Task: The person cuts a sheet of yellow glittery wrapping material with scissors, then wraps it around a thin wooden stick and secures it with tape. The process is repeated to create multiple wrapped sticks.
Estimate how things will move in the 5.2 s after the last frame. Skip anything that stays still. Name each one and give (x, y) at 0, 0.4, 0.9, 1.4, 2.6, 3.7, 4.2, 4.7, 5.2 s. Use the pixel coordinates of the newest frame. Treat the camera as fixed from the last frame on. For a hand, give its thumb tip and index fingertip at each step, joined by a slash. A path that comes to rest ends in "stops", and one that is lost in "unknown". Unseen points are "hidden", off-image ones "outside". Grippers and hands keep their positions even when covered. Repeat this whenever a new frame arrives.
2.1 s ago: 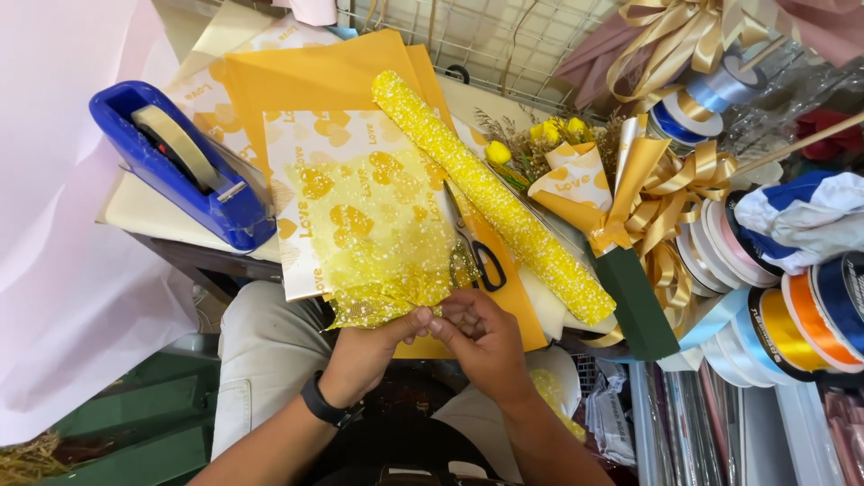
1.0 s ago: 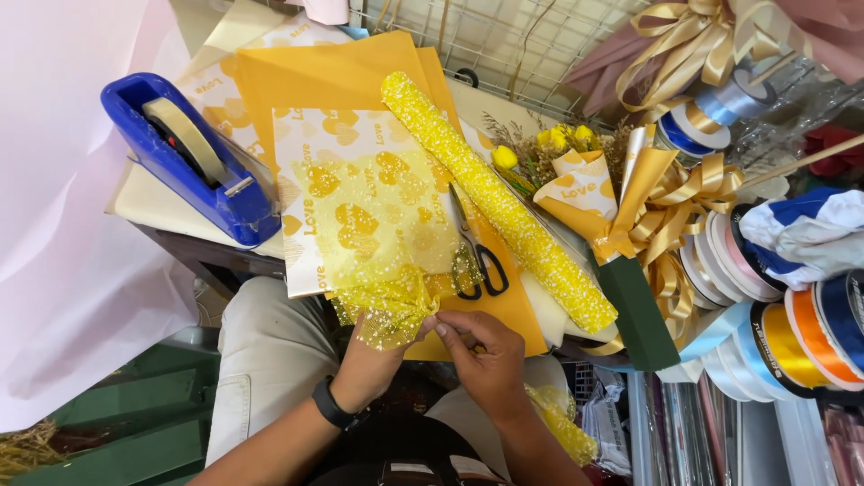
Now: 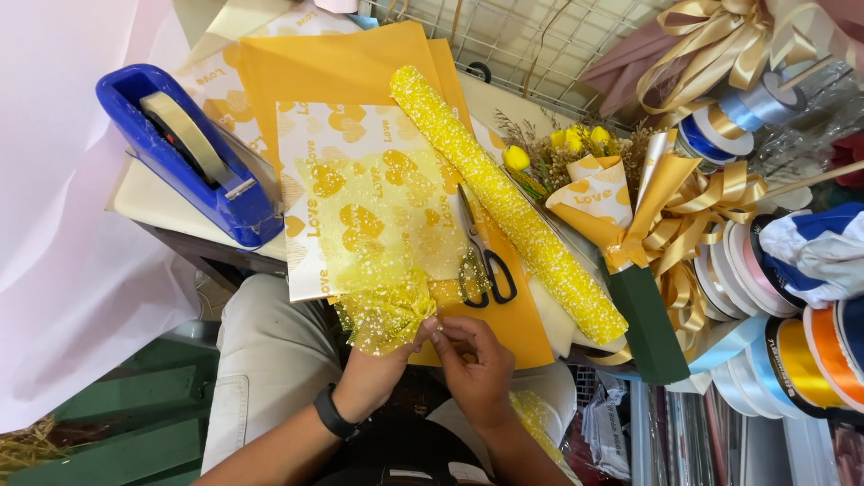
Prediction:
wooden stick with yellow glitter mesh tufts: (391, 316) (391, 310) (335, 307) (306, 302) (248, 288) (440, 322) (449, 328) (469, 303) (453, 339)
left hand: (446, 345)/(442, 317) (440, 335)/(435, 309) (392, 333)/(388, 305) (355, 320)/(349, 292) (290, 305)/(282, 303) (399, 382)/(412, 382) (420, 409)/(433, 402) (442, 391)/(453, 378) (417, 373)/(433, 355)
right hand: (435, 336)/(443, 322) (438, 331)/(436, 322) (394, 332)/(394, 323) (361, 328)/(361, 317) (277, 219)/(275, 157) (447, 364)/(453, 356) (441, 365)/(426, 343) (448, 348)/(442, 327) (447, 367)/(454, 359)

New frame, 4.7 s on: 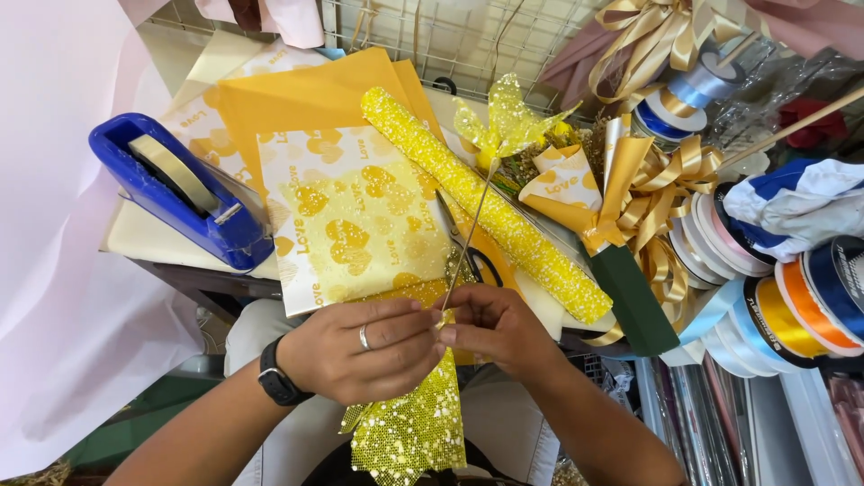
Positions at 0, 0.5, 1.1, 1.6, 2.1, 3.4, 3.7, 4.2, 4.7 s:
wooden stick with yellow glitter mesh tufts: (452, 286) (441, 320) (508, 258) (508, 286) (496, 291) (484, 280) (485, 284) (478, 260) (487, 270)
left hand: (433, 362)/(442, 350) (410, 350)/(422, 332) (456, 362)/(466, 333) (459, 309)/(467, 238) (455, 313)/(475, 271) (455, 315)/(465, 273) (461, 330)/(468, 260) (457, 306)/(455, 253) (460, 317)/(454, 244)
right hand: (441, 334)/(433, 316) (441, 350)/(448, 343) (467, 285)/(472, 288) (464, 312)/(457, 299) (461, 318)/(451, 307) (463, 308)/(462, 317) (480, 310)/(466, 289) (469, 287)/(469, 294) (473, 296)/(466, 283)

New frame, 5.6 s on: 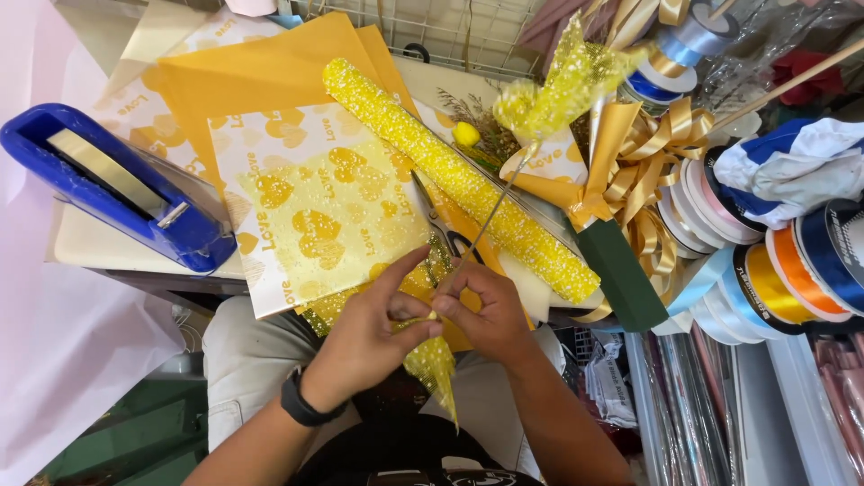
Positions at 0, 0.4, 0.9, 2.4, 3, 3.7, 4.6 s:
wooden stick with yellow glitter mesh tufts: (462, 263) (450, 270) (448, 278) (374, 224) (391, 245) (431, 273) (448, 238)
left hand: (436, 328)/(423, 253) (430, 342)/(437, 262) (429, 343)/(445, 263) (357, 266)/(360, 242) (386, 302)/(370, 247) (398, 315)/(412, 296) (425, 318)/(420, 289)
right hand: (432, 298)/(446, 308) (423, 310)/(441, 314) (428, 324)/(443, 322) (236, 230)/(242, 228) (382, 275)/(396, 284) (407, 306)/(397, 286) (419, 282)/(432, 284)

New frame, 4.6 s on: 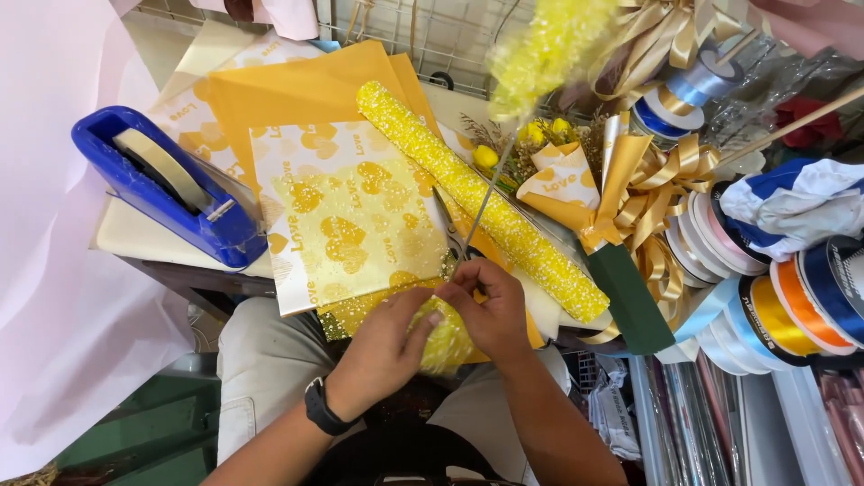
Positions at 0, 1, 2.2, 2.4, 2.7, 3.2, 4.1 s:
wooden stick with yellow glitter mesh tufts: (467, 246) (459, 270) (476, 268) (478, 271) (481, 271) (467, 266) (449, 262)
left hand: (442, 320)/(437, 293) (439, 317)/(442, 260) (450, 329)/(459, 333) (441, 328)/(454, 332) (445, 333)/(439, 335) (449, 334)/(447, 341) (430, 327)/(421, 318)
right hand: (438, 286)/(450, 289) (432, 316)/(439, 316) (444, 307)/(445, 309) (445, 301)/(447, 308) (454, 293)/(454, 288) (449, 295)/(444, 284) (430, 289)/(430, 292)

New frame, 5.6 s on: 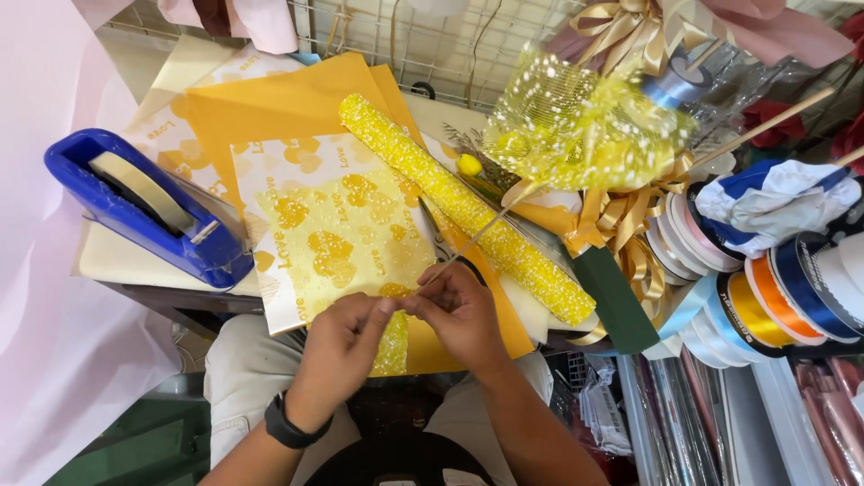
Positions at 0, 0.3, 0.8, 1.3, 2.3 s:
wooden stick with yellow glitter mesh tufts: (445, 265) (436, 265) (382, 239) (377, 210) (427, 227)
black-handled scissors: (440, 244) (440, 244) (440, 250) (455, 258) (434, 285)
left hand: (391, 306)/(405, 308) (412, 326)/(409, 307) (382, 270)/(388, 278) (382, 240)/(382, 243) (423, 270)/(422, 276)
right hand: (406, 302)/(422, 287) (408, 301)/(421, 291) (430, 277)/(437, 264) (464, 274)/(464, 270) (433, 315)/(423, 300)

